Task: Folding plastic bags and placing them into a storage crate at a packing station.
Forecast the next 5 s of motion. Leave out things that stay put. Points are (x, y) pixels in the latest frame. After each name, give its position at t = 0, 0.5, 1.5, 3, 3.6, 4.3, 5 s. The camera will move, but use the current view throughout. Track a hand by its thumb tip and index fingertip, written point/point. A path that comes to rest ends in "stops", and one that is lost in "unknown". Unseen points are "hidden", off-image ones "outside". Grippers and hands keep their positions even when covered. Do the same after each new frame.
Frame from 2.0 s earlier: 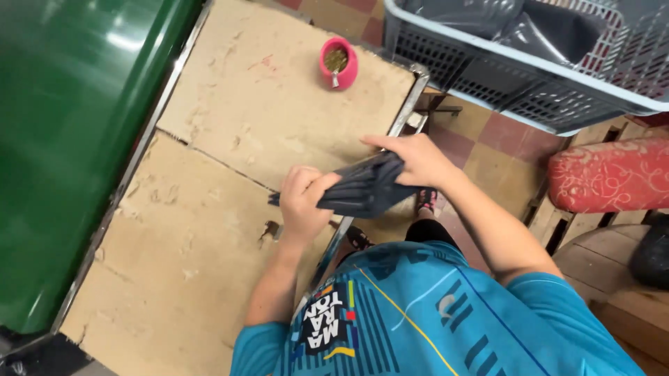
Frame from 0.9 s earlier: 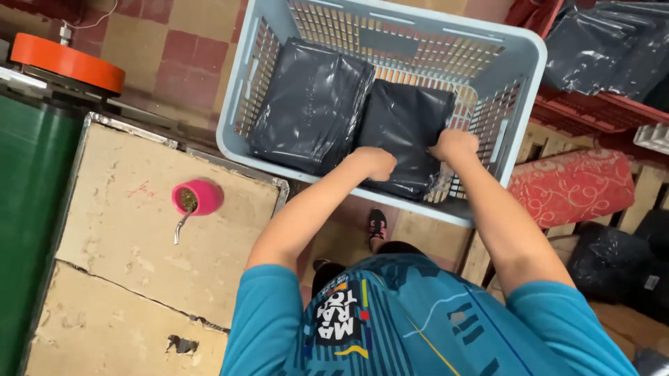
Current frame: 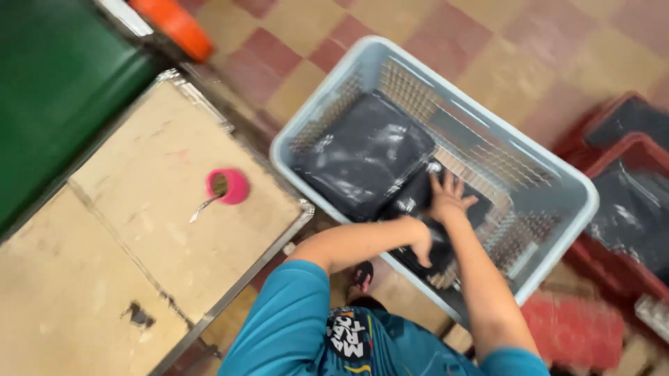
folded black plastic bag bundle: (439, 217) (380, 273) hidden hidden hidden hidden hidden
left hand: (430, 268)/(420, 251) (244, 365)/(255, 352) (41, 352)/(52, 342) outside outside outside outside
right hand: (421, 216)/(432, 176) (308, 311)/(313, 315) (125, 270)/(128, 270) (61, 157)/(84, 158) (139, 371)/(144, 369) (34, 329)/(43, 318) (98, 335)/(107, 329)

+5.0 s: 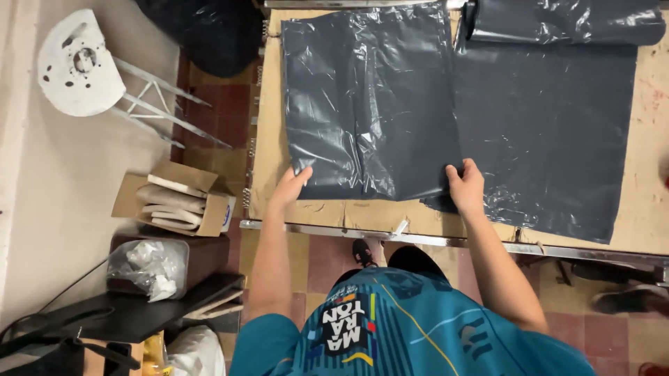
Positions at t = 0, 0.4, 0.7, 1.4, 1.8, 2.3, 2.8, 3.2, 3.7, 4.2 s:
black plastic bag: (371, 104) (372, 112) (378, 111) (380, 151) (371, 163) (372, 154) (371, 171) (387, 171) (339, 160) (331, 153)
black plastic bag: (549, 120) (549, 120) (549, 120) (549, 120) (549, 120) (549, 120) (549, 120) (549, 120) (545, 146) (569, 128)
left hand: (311, 171)/(302, 165) (311, 182)/(295, 183) (363, 132)/(348, 114) (310, 116)/(331, 119) (295, 120)/(292, 117) (349, 155)/(329, 126) (335, 234)/(329, 231) (343, 152)/(340, 147) (327, 141)/(309, 124) (467, 223)/(476, 179)
right hand: (450, 167)/(455, 169) (453, 176)/(465, 170) (440, 75)/(447, 46) (424, 100)/(428, 96) (426, 198)/(427, 183) (387, 145)/(407, 114) (343, 230)/(340, 210) (410, 202)/(403, 200) (580, 198)/(600, 199) (613, 177)/(616, 174)

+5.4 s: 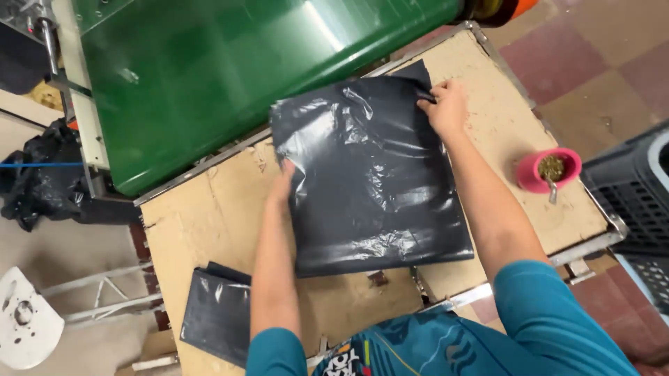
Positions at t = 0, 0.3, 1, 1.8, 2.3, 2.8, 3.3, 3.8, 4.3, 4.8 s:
black plastic bag: (217, 313) (217, 313) (217, 313) (217, 313) (217, 313) (217, 313) (228, 324) (242, 336) (258, 351) (577, 323)
black plastic bag: (371, 175) (372, 176) (369, 213) (393, 225) (434, 225) (455, 236) (255, 311) (254, 297) (277, 321) (537, 310)
left hand: (297, 163)/(292, 164) (304, 169)/(282, 166) (280, 177)/(318, 175) (377, 303)/(367, 298) (384, 213)/(376, 221) (413, 237)/(404, 221) (194, 333)/(175, 332) (207, 295)/(193, 292) (256, 336)/(244, 334) (534, 333)/(523, 296)
right hand: (421, 102)/(433, 94) (419, 97)/(429, 87) (429, 221)/(431, 211) (372, 305)/(362, 279) (468, 259)/(457, 267) (463, 259)/(471, 258) (279, 332)/(278, 312) (262, 318)/(268, 295) (280, 341)/(281, 313) (616, 324)/(654, 323)

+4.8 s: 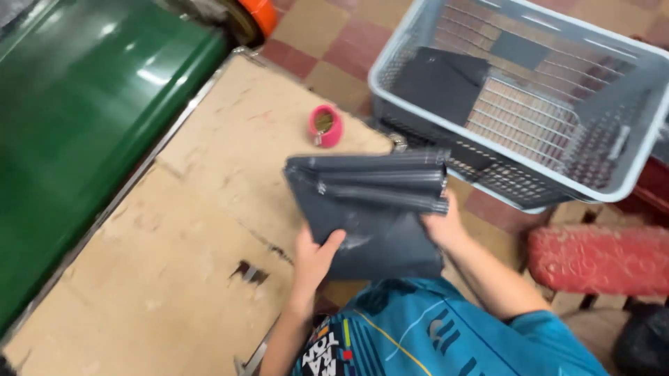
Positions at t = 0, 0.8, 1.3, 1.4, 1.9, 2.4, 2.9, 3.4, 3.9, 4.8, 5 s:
black plastic bag: (371, 219) (435, 95) (440, 92) (441, 83) (443, 75) (443, 75) hidden hidden hidden hidden hidden
pink mate cup with metal straw: (325, 125) (325, 125) (325, 125) (325, 125) (325, 123) (307, 188) outside outside outside outside outside
left hand: (341, 232)/(324, 210) (374, 203)/(379, 199) (382, 200)/(383, 196) (381, 202)/(382, 197) (380, 220)/(376, 214) (363, 283)/(359, 276) (362, 372)/(358, 363) outside outside outside outside
right hand: (404, 196)/(423, 181) (457, 86)/(464, 81) (470, 87)/(483, 75) (484, 73)/(506, 51) (330, 146)/(334, 93) (319, 227)/(289, 161) outside outside outside outside outside

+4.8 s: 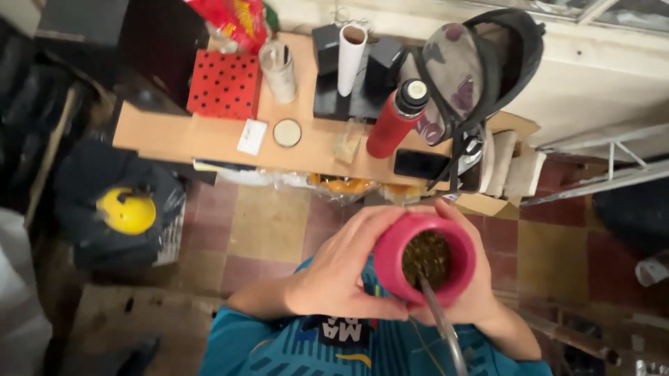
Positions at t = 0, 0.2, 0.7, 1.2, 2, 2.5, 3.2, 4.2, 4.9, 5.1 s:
pink mate cup with metal straw: (423, 259) (423, 289) (413, 296) (409, 281) (295, 163) (122, 175) hidden hidden hidden hidden
left hand: (409, 314)/(404, 210) (388, 340)/(403, 227) (369, 342)/(403, 232) (367, 335)/(400, 218) (309, 173)/(284, 154) (179, 163)/(194, 155) (509, 269)/(509, 264) outside outside outside
right hand: (412, 316)/(440, 205) (403, 345)/(449, 232) (390, 352)/(446, 242) (391, 340)/(440, 226) (385, 277)/(401, 250) (361, 293)/(372, 277) outside outside outside outside

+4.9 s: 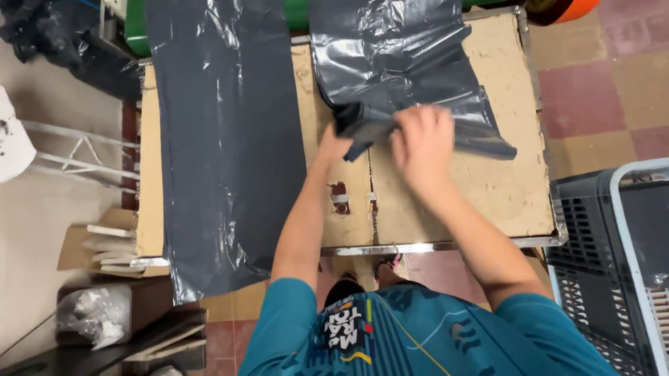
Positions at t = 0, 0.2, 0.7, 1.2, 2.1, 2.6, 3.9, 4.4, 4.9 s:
black plastic bag: (408, 78) (411, 101) (393, 220) (413, 218) (396, 86) (397, 79) (400, 125) (403, 124) (411, 170)
left hand: (360, 137)/(356, 125) (375, 179)/(370, 179) (323, 290)/(319, 282) (306, 264)/(319, 246) (339, 81)/(323, 85) (314, 131)/(309, 146) (409, 152)/(400, 128) (389, 110)/(387, 102) (323, 139)/(327, 138)
right hand: (387, 146)/(388, 142) (337, 275)/(337, 270) (438, 299)/(439, 280) (592, 290)/(559, 259) (456, 44)/(465, 41) (490, 133)/(490, 142) (461, 86)/(484, 62) (443, 54)/(446, 44) (479, 181)/(477, 177)

